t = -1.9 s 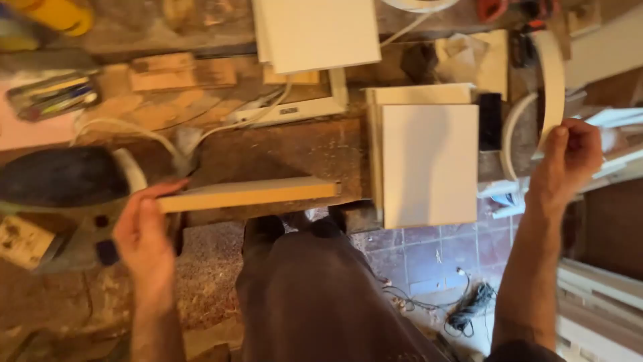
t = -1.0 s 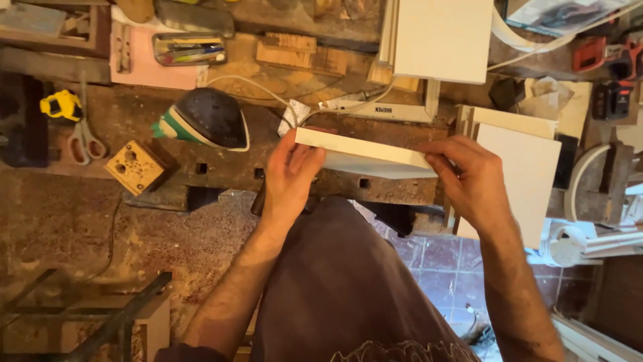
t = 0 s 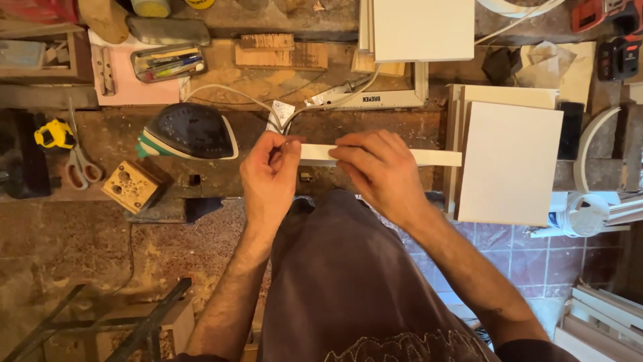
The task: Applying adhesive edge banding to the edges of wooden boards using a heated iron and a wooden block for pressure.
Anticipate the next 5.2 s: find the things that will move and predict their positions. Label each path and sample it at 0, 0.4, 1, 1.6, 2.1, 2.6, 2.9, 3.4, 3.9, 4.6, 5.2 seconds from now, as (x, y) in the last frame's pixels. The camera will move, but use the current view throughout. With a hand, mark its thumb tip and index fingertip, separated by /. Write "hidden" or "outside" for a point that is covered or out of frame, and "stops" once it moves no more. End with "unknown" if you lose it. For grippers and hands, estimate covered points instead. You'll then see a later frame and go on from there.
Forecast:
white laminated board: (370, 162) (365, 163) (365, 167) (358, 175) (379, 172) (393, 181) (381, 181) (390, 177) (385, 173) (433, 172) hidden
white edge banding strip: (374, 155) (372, 156) (373, 160) (366, 168) (391, 166) (409, 174) (403, 175) (404, 172) (399, 170) (482, 174) (482, 176)
green and white clothes iron: (189, 132) (189, 132) (189, 132) (192, 136) (202, 134) (223, 164) (243, 161) (251, 161) (267, 160) (350, 157) (375, 160)
left hand: (296, 140)/(295, 159) (292, 143)/(292, 161) (160, 184)/(188, 195) (178, 165)/(149, 131) (202, 157)/(168, 121) (287, 184)/(256, 151) (306, 188)/(271, 151) (312, 185)/(282, 144) (331, 190)/(310, 144) (419, 195)/(409, 145) (450, 198)/(442, 153)
right hand: (338, 159)/(332, 154) (340, 157)/(335, 154) (341, 160)/(336, 159) (340, 167)/(334, 167) (348, 163)/(347, 165) (360, 178)/(364, 173) (380, 184)/(385, 175) (423, 181)/(431, 174) (430, 182)/(439, 175) (472, 187)/(481, 177) outside

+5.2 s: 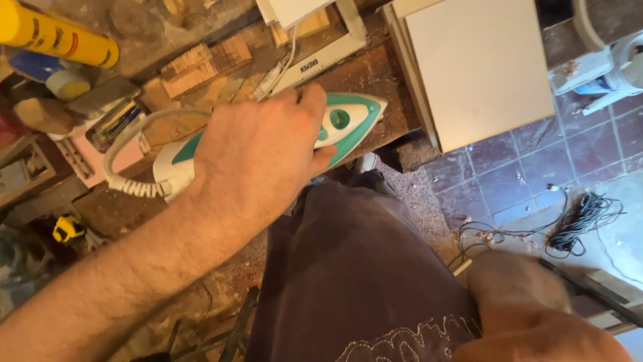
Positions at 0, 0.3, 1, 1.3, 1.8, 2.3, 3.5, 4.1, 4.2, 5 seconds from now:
white edge banding strip: (359, 120) (360, 121) hidden hidden hidden hidden hidden (353, 125) (342, 128) (309, 139)
green and white clothes iron: (273, 143) (243, 158) (278, 142) (297, 133) (298, 128) (299, 131) (292, 141) (231, 164) (217, 170) (186, 181)
left hand: (339, 157)/(303, 115) (308, 171)/(271, 132) (343, 156)/(308, 112) (359, 148)/(328, 106) (358, 141)/(328, 100) (362, 145)/(331, 104) (355, 154)/(325, 113) (300, 173)/(259, 137) (287, 176)/(248, 142) (255, 189)/(209, 154)
right hand: (471, 329)/(442, 339) (453, 210)/(441, 232) (361, 127)/(361, 107) (364, 126)/(359, 117) (365, 125)/(359, 125) (364, 128)/(360, 133) (364, 130)/(359, 127) (359, 126)/(360, 117) stops

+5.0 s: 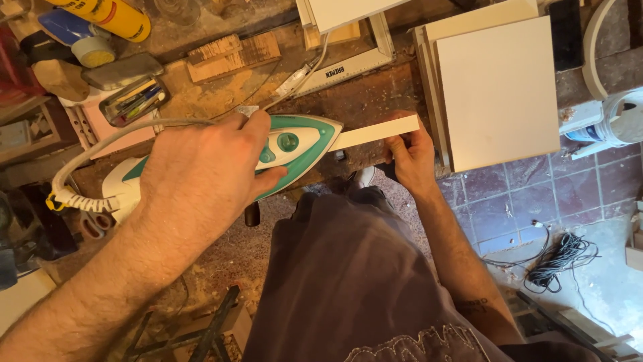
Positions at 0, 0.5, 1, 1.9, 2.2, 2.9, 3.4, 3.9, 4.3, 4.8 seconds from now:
white edge banding strip: (347, 139) (348, 138) (346, 139) (346, 138) (347, 139) (388, 130) (238, 165) (402, 126) (336, 143) (337, 139)
green and white clothes iron: (223, 163) (223, 162) (222, 161) (221, 162) (221, 163) (264, 151) (343, 122) (291, 140) (204, 167) (179, 177)
left hand: (288, 181)/(249, 139) (287, 178)/(247, 140) (287, 179)/(249, 136) (285, 179)/(247, 135) (286, 177)/(247, 140) (331, 168)/(310, 111) (391, 116)/(395, 109) (335, 152)/(323, 118) (260, 181)/(219, 149) (181, 194)/(154, 156)

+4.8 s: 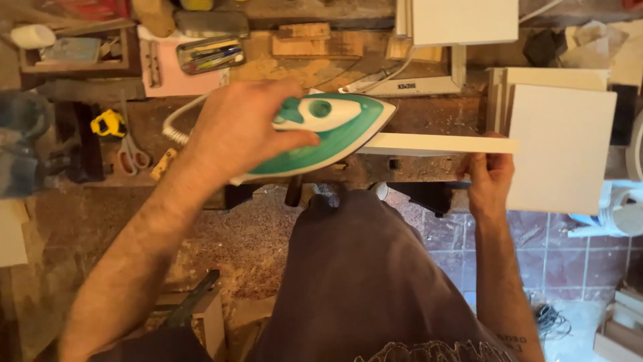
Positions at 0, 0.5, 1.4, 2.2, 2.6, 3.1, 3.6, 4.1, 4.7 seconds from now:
white laminated board: (427, 151) (421, 149) (426, 154) (422, 154) (421, 156) (417, 152) (409, 153) (407, 153) (412, 144)
white edge banding strip: (432, 143) (432, 143) (440, 147) (423, 151) (421, 154) (402, 147) (409, 151) (407, 151) (387, 140)
green and white clothes iron: (299, 131) (234, 105) (227, 124) stops
wooden block with holes: (168, 166) (168, 166) (168, 166) (331, 147) (375, 152) (521, 151) (324, 154) (373, 143) (484, 148)
left hand: (316, 144)/(301, 101) (215, 110)/(207, 96) (196, 173)/(155, 140) (353, 188)/(363, 95) (405, 193)/(419, 108) (536, 189)/(579, 113) (359, 189)/(349, 115) (395, 180)/(407, 103) (479, 178)/(512, 113)
right hand: (478, 147)/(481, 140) (472, 149)/(476, 143) (469, 146)/(480, 148) (468, 153)/(474, 146) (479, 153)/(470, 145) (487, 159)/(488, 151) (473, 154)/(469, 148) (464, 154)/(467, 154) (463, 154)/(466, 153)

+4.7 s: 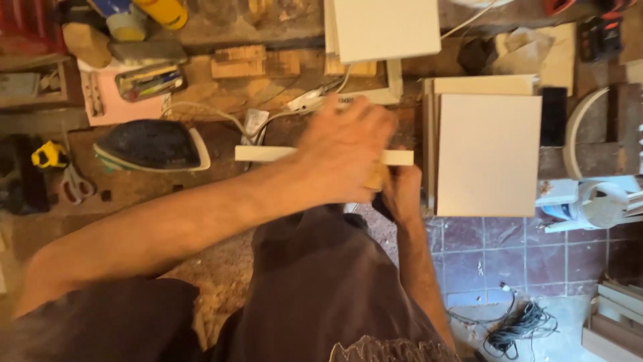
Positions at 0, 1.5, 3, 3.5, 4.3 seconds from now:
white laminated board: (321, 158) (329, 162) (514, 151) (504, 139) (501, 145)
white edge banding strip: (296, 155) (330, 153) (525, 79) (509, 76) hidden
wooden block with holes: (364, 161) (204, 164) (123, 206) stops
left hand: (361, 190)/(381, 126) (240, 193)/(230, 156) (171, 228)/(122, 231) (203, 256)/(172, 266) (213, 273)/(196, 288)
right hand: (369, 165)/(377, 163) (379, 162)/(387, 155) (587, 133)/(574, 143) (558, 119)/(558, 130) (457, 18)/(465, 25)

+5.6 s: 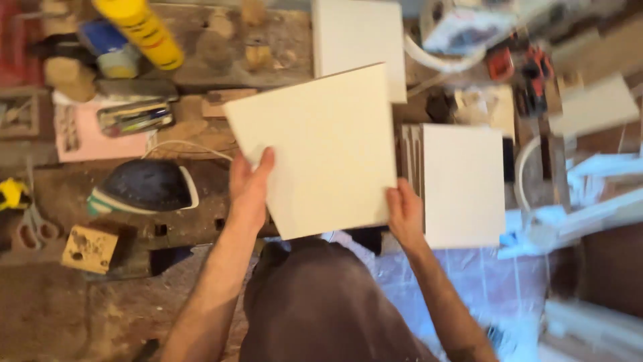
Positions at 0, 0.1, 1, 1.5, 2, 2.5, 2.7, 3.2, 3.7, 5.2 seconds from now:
white laminated board: (316, 146) (310, 155) (313, 188) (320, 196) (336, 193) (327, 192) (330, 189) (320, 195) (318, 200) (325, 204)
white edge banding strip: (520, 171) (520, 171) (520, 171) (520, 171) (525, 162) (541, 156) (553, 152) (407, 123) (403, 135) (321, 181)
left hand: (279, 144)/(258, 137) (275, 162)/(254, 148) (282, 196)/(273, 177) (298, 184)/(287, 184) (298, 184)/(288, 185) (280, 189)/(275, 182) (290, 188)/(262, 166) (429, 261)/(436, 230) (413, 255)/(415, 209) (241, 177)/(242, 175)
right hand: (394, 186)/(390, 189) (373, 190)/(376, 192) (374, 194)/(382, 181) (549, 203)/(544, 195) (530, 193)/(527, 190) (576, 183)/(574, 186) (536, 177)/(523, 168) (400, 170)/(391, 172) (399, 174)/(391, 175) (382, 171)/(374, 170)

